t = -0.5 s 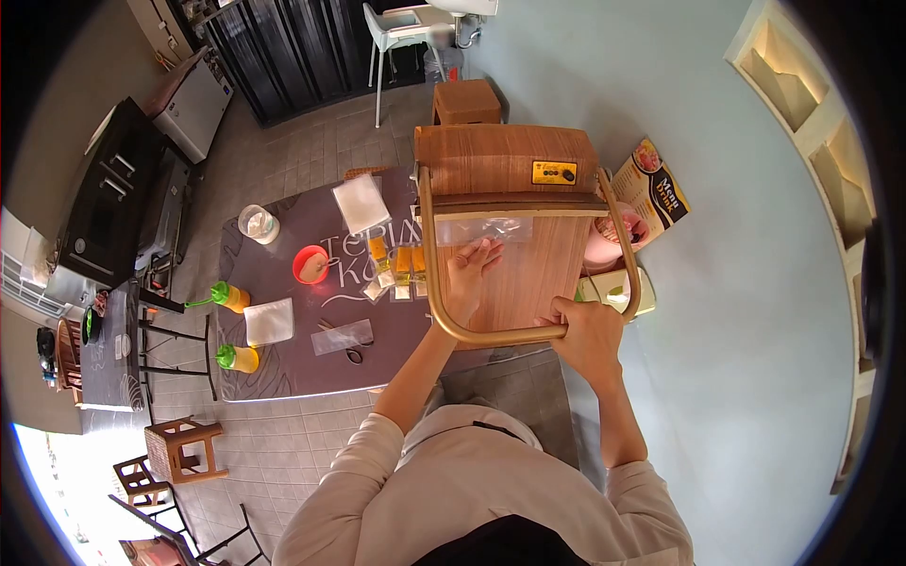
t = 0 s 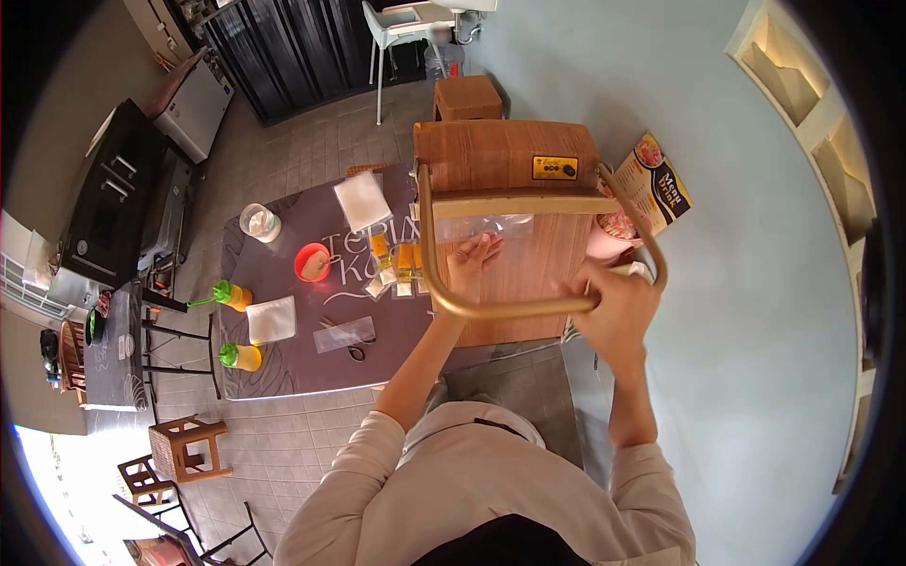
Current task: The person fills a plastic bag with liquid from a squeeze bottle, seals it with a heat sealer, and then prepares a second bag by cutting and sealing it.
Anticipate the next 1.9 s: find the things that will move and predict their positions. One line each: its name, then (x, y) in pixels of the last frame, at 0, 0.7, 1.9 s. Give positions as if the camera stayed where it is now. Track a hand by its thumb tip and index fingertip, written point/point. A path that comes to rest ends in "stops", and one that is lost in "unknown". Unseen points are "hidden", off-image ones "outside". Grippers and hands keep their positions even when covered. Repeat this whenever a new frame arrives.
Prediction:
gold U-shaped heat sealer handle: (529, 308) (522, 201) (529, 310)
right hand: (561, 283)/(586, 292) (588, 181)/(620, 196) (560, 293)/(583, 293)

